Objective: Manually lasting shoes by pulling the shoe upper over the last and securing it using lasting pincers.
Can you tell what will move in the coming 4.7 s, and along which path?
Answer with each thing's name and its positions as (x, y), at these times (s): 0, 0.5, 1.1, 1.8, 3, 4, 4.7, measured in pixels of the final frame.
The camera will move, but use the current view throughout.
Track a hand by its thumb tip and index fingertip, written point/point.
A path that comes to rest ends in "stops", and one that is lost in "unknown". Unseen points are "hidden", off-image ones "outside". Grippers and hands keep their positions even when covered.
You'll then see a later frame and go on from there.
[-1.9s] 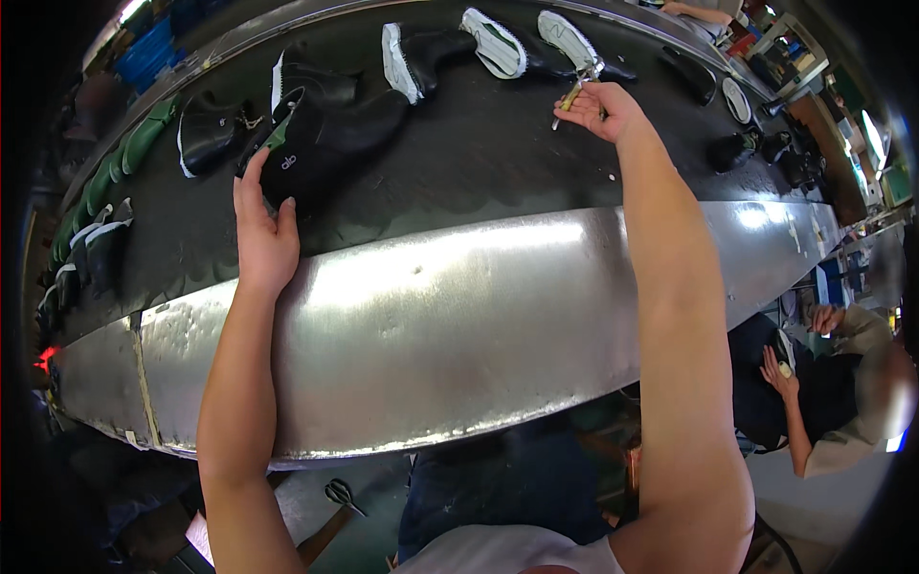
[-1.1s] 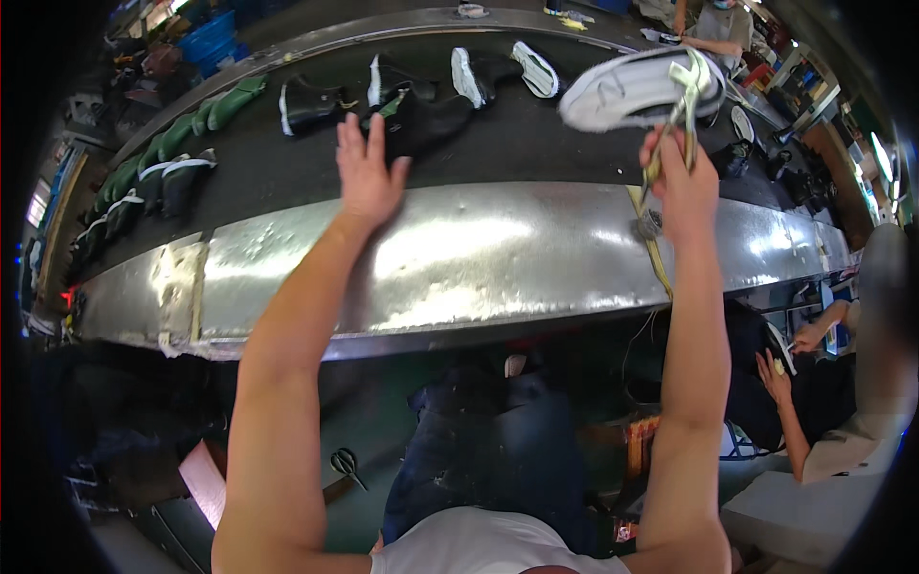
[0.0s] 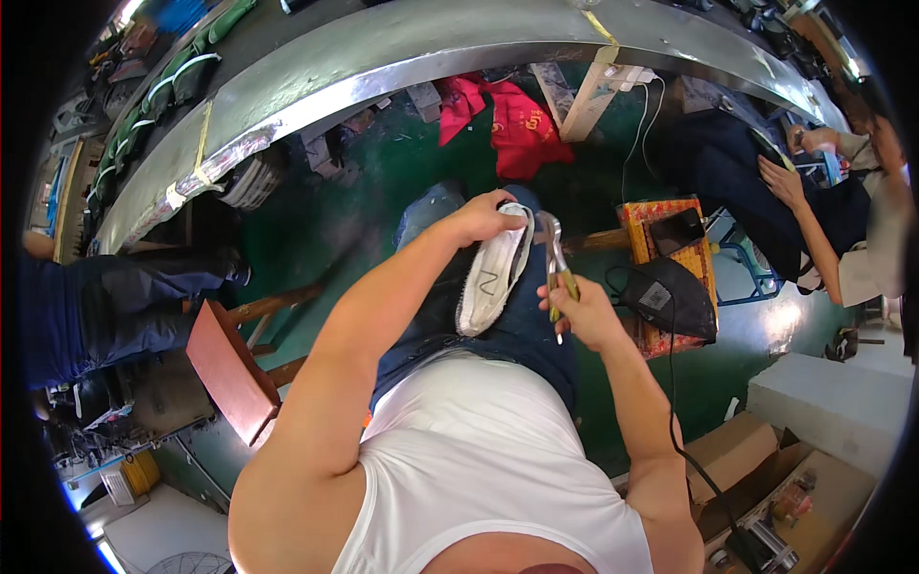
metal lasting pincers: (556, 265) (514, 290) (492, 260) (518, 260) (577, 263) (559, 261) (556, 273)
black boot with white marked insole: (494, 270) (465, 277) (455, 275) (463, 277) (502, 264) (522, 271) (529, 271)
left hand: (525, 221)/(513, 196) (464, 241)/(465, 201) (439, 233)/(445, 198) (451, 234)/(451, 205) (528, 217)/(508, 183) (502, 269)/(504, 241) (512, 279)/(509, 272)
right hand: (553, 290)/(545, 288) (514, 324)/(502, 312) (488, 276)/(489, 268) (524, 298)/(521, 302) (574, 279)/(562, 282) (558, 293)/(557, 297) (576, 302)/(587, 302)

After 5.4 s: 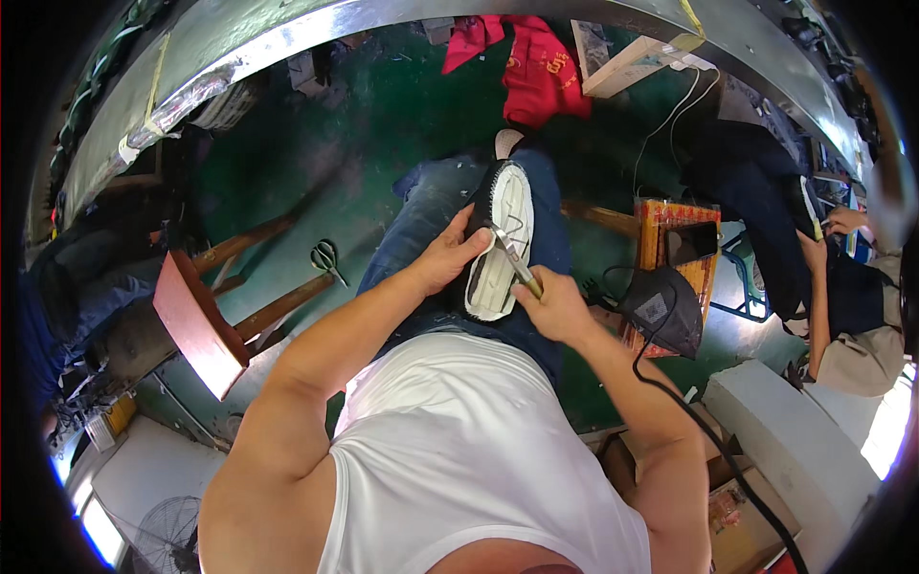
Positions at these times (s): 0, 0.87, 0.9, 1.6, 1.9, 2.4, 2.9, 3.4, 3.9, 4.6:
metal lasting pincers: (514, 261) (559, 252) (564, 251) (560, 206) (563, 268) (538, 298) (551, 254) (564, 282) (583, 286) (521, 273)
left hand: (490, 228)/(485, 206) (513, 232)/(486, 192) (515, 230)/(487, 190) (522, 230)/(491, 188) (527, 228)/(500, 199) (523, 243)/(495, 198) (507, 266)/(474, 209) (527, 204)/(491, 180) (448, 207)/(470, 210) (492, 277)/(468, 222)
right hand: (515, 288)/(527, 286) (561, 269)/(557, 283) (568, 265)/(562, 281) (558, 231)/(568, 244) (571, 279)/(577, 301) (550, 315)/(555, 330) (552, 282)/(550, 293) (564, 293)/(552, 301) (591, 288)/(563, 299) (546, 297)/(546, 262)

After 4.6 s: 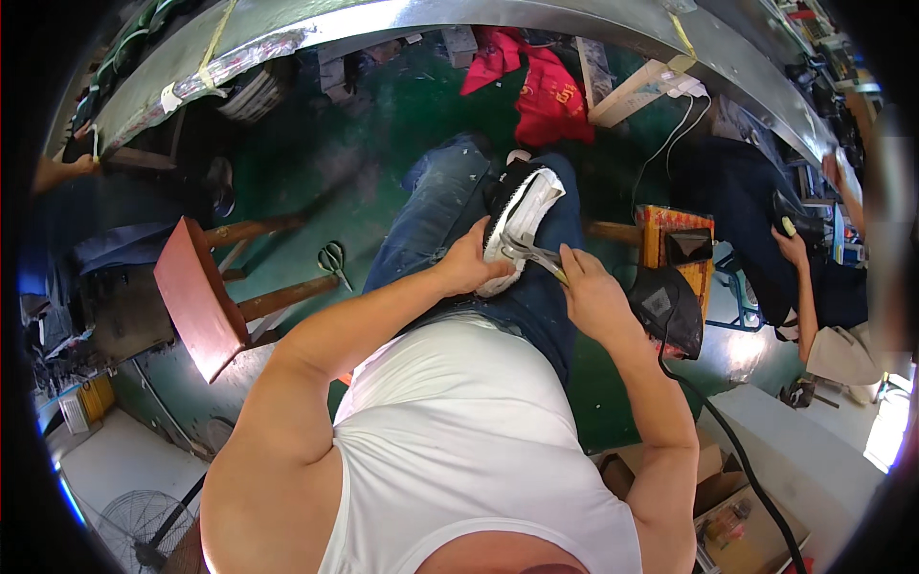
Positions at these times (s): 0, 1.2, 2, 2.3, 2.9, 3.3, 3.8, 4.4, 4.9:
metal lasting pincers: (541, 258) (524, 241) (550, 232) (557, 179) (537, 213) (533, 229) (593, 213) (577, 205) (538, 211)
black boot with white marked insole: (518, 222) (511, 228) (522, 219) (520, 215) (523, 218) (520, 220) (518, 218) (522, 209) (436, 210)
left hand: (510, 267)/(489, 217) (470, 196)/(505, 210) (501, 207)/(493, 197) (507, 208)/(491, 196) (514, 221)/(488, 199) (515, 231)/(489, 195) (528, 210)/(500, 200) (495, 262)/(501, 174) (422, 215)/(429, 201)
right hand: (564, 282)/(565, 248) (537, 266)/(547, 259) (562, 261)/(567, 247) (561, 215)/(566, 221) (546, 233)/(564, 239) (540, 245)/(560, 253) (588, 214)/(572, 230) (555, 218)/(544, 216) (521, 233)/(530, 225)

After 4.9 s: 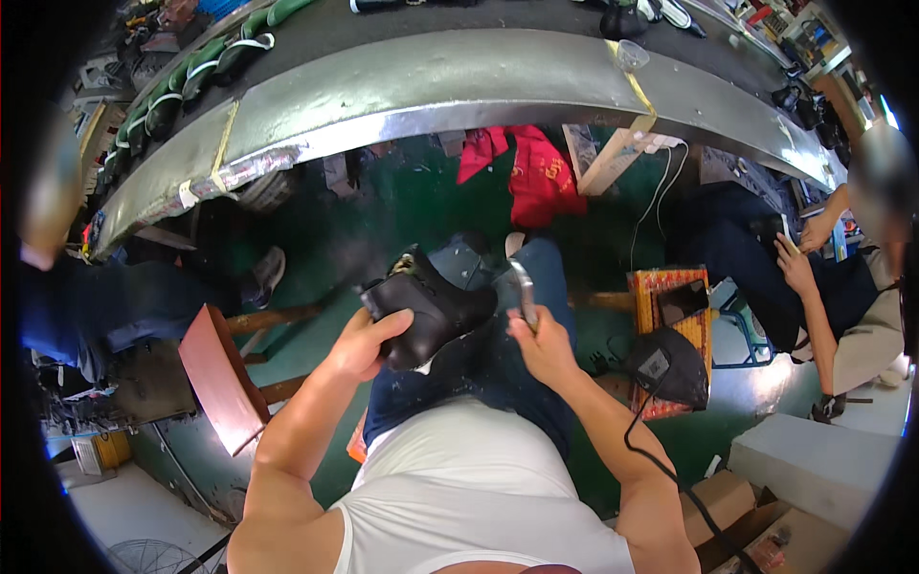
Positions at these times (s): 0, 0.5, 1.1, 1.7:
metal lasting pincers: (526, 298) (564, 300) (583, 278) (581, 274)
black boot with white marked insole: (428, 310) (491, 10) (555, 10) (555, 10)
left hand: (414, 317)/(422, 301) outside outside outside
right hand: (511, 322)/(520, 312) (557, 307)/(547, 315) (579, 284)/(567, 295) (577, 278)/(565, 291)

